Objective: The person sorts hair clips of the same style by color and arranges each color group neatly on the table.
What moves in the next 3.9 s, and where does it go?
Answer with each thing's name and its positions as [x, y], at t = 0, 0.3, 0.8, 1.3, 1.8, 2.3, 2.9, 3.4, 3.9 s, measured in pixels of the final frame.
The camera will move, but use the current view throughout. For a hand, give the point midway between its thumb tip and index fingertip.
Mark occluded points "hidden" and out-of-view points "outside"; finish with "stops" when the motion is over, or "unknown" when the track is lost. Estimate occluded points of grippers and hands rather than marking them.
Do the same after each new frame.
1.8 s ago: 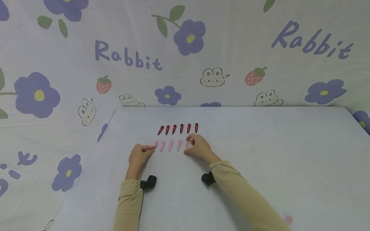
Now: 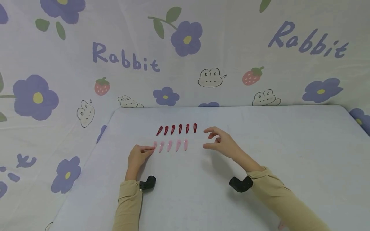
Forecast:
pink hair clip: [282, 225] [282, 225] [282, 225] [282, 225] [282, 225] [284, 220] [281, 216] [284, 213] [279, 200]
right hand: [205, 137] [223, 142] [251, 154] [270, 176] [273, 199] [275, 204] [274, 203] [277, 197] [269, 187]

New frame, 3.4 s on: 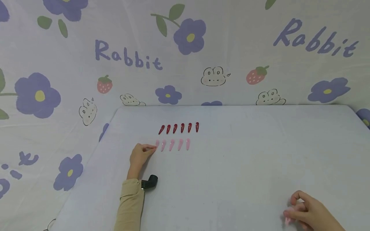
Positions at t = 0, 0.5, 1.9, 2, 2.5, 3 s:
pink hair clip: [288, 217] [284, 203] [235, 155] [231, 154] [208, 147] [195, 145]
right hand: [280, 199] [272, 189] [231, 149] [228, 147] [209, 140] [200, 139]

